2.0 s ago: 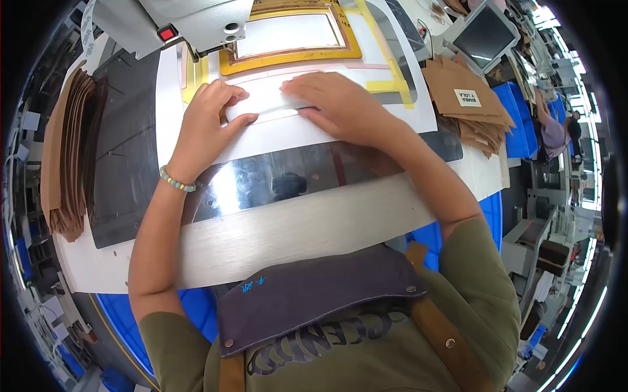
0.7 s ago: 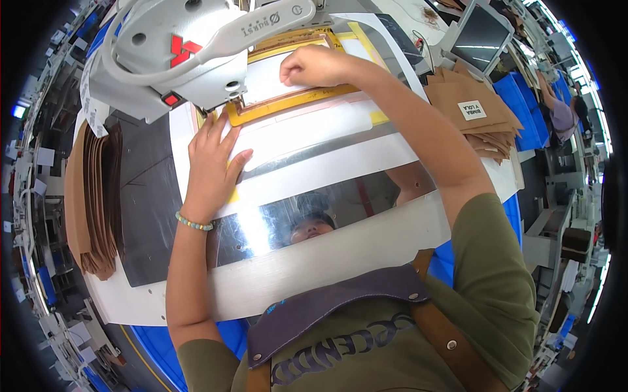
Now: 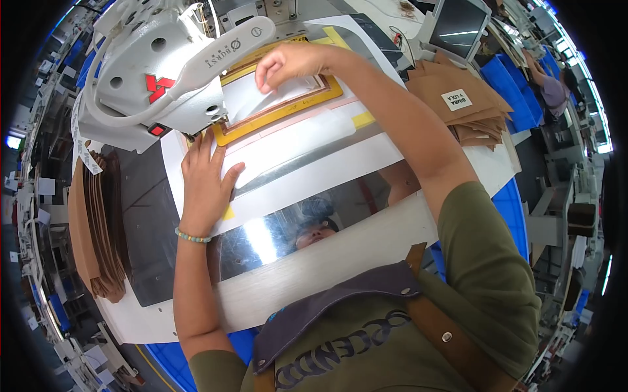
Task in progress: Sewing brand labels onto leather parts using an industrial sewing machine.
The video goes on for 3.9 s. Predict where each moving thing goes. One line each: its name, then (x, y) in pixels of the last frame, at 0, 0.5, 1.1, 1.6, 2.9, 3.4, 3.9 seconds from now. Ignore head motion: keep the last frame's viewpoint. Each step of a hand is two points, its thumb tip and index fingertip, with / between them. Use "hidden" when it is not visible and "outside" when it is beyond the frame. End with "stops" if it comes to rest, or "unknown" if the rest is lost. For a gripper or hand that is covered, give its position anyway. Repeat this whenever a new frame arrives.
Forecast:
right hand: (264, 92)/(262, 90) (316, 84)/(313, 87) (321, 86)/(319, 90) (303, 60)/(303, 63) (302, 89)/(309, 88) (310, 79)/(311, 81) (317, 83)/(316, 84)

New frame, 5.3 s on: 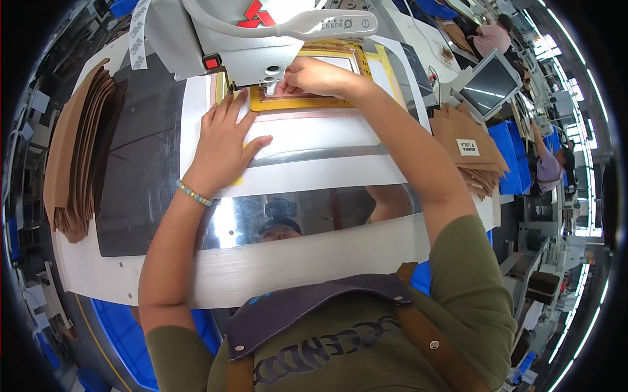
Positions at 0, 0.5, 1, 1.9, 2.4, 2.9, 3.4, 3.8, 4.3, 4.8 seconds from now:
large brown leather panel: (65, 145) (65, 145) (66, 140) (65, 135) (65, 142) (65, 133) (64, 140) (63, 141) (63, 144) (53, 149)
left hand: (266, 139)/(254, 109) (134, 121)/(109, 102) (84, 151)/(80, 149) (78, 152)/(77, 141) (80, 146)/(70, 144) (79, 150)/(80, 140) (80, 151)/(74, 141) (72, 146)/(74, 151) (63, 149)/(72, 153) (58, 158)/(58, 152)
right hand: (287, 81)/(275, 88) (335, 117)/(321, 118) (307, 142)/(297, 126) (310, 150)/(298, 128) (311, 162)/(293, 130) (309, 153)/(293, 127) (308, 162)/(292, 133) (308, 164)/(292, 133) (309, 166)/(293, 132) (311, 157)/(287, 134)

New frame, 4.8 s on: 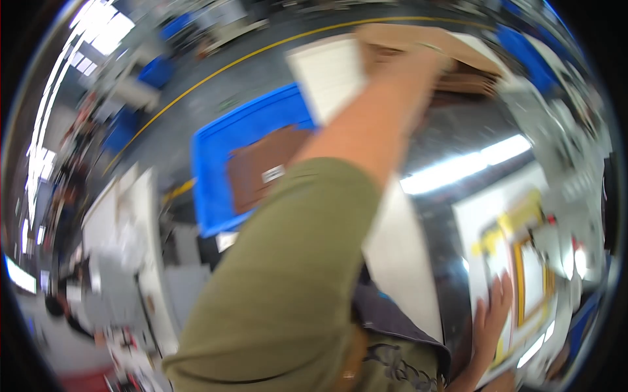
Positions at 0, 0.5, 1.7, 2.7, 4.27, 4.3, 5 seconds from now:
large brown leather panel: (432, 41) (444, 55) (475, 154) (490, 181) (530, 282) stops
left hand: (438, 55)/(438, 52) (467, 46)/(456, 44) (425, 157)/(434, 149) (419, 138)/(430, 138) (496, 227)/(507, 235) (496, 228)/(506, 236) (487, 228)/(507, 231)
right hand: (483, 300)/(497, 278) (489, 306)/(507, 287) (497, 211)/(502, 206) (496, 253)/(499, 253) (503, 356)/(508, 351) (502, 356)/(508, 351) (493, 352)/(507, 349)

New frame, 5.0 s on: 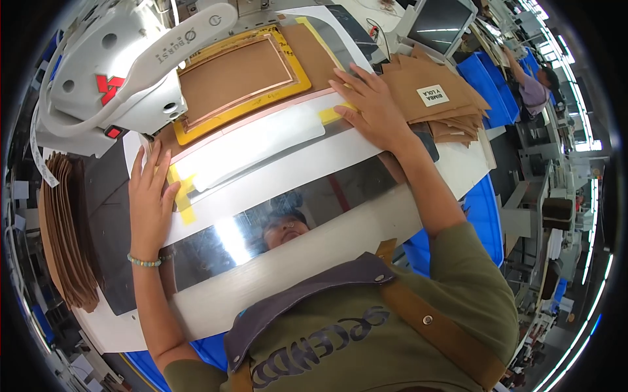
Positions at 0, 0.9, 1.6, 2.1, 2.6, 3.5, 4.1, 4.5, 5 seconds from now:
large brown leather panel: (237, 80) (223, 85) (241, 83) (318, 56) stops
brown pocket piece with white brand label: (431, 94) (431, 94) (431, 94) (425, 94) (432, 105) (219, 92) (234, 80) (231, 77) (231, 75)
left hand: (169, 183)/(168, 150) (179, 182)/(167, 152) (171, 185)/(165, 154) (164, 183)/(158, 151) (140, 189)/(134, 160) (180, 126)/(191, 103) (148, 120)/(149, 103) (179, 109)/(183, 92) (175, 100)/(179, 92)
right hand: (337, 110)/(335, 84) (341, 111)/(332, 84) (334, 114)/(328, 87) (439, 89)/(433, 79) (441, 99)/(442, 91) (229, 82)/(225, 84) (215, 116)/(192, 126) (214, 121)/(194, 129) (213, 115)/(194, 123)

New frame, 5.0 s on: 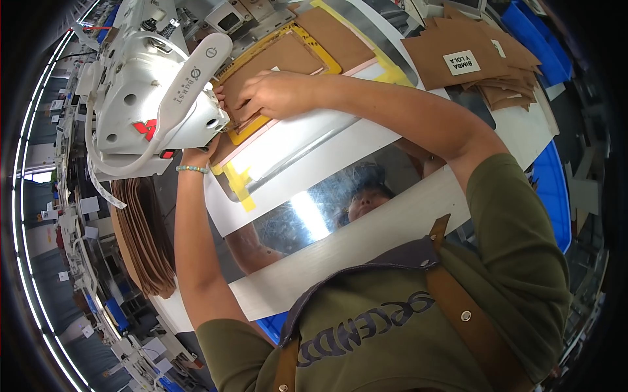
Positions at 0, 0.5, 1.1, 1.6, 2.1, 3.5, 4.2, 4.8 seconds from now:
brown pocket piece with white brand label: (269, 72) (270, 69) (283, 99) (286, 135) (294, 124) (267, 140) (237, 162) (204, 187)
left hand: (222, 105)/(224, 97) (224, 107)/(224, 92) (213, 132)/(210, 123) (225, 163)/(225, 155) (269, 155)/(266, 127) (275, 153)/(261, 129) (272, 152)/(264, 130) (249, 156)/(245, 135)
right hand: (261, 112)/(244, 122) (260, 114)/(246, 123) (257, 111)/(240, 116) (270, 125)/(258, 130) (349, 90)/(328, 80) (324, 97)/(309, 92) (287, 117)/(279, 114) (275, 135)/(259, 129)

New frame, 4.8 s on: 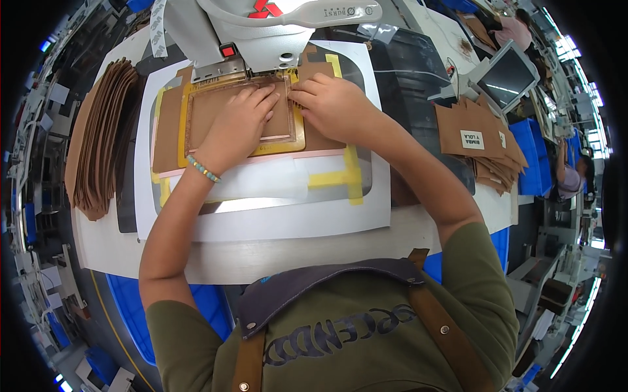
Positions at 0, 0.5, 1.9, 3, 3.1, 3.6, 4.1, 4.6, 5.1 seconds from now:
large brown leather panel: (169, 129) (169, 129) (169, 129) (169, 129) (169, 129) (169, 129) (169, 129) (327, 67) (119, 170)
brown pocket piece with white brand label: (231, 110) (231, 112) (223, 86) (242, 84) (242, 84) (242, 84) (242, 84) (335, 66) (103, 183)
left hand: (268, 115)/(275, 95) (254, 147)/(268, 125) (264, 132)/(277, 108) (184, 94)/(186, 78) (179, 95)/(180, 80) (185, 98)/(183, 78) (236, 88)/(235, 77) (231, 71)/(231, 68) (58, 238)/(47, 221)
right hand: (304, 110)/(294, 97) (305, 123)/(289, 112) (385, 80)/(378, 72) (367, 90)/(359, 83) (366, 91)/(359, 83) (358, 114)/(351, 108) (333, 144)/(327, 135) (333, 142)/(327, 117) (346, 128)/(338, 110)

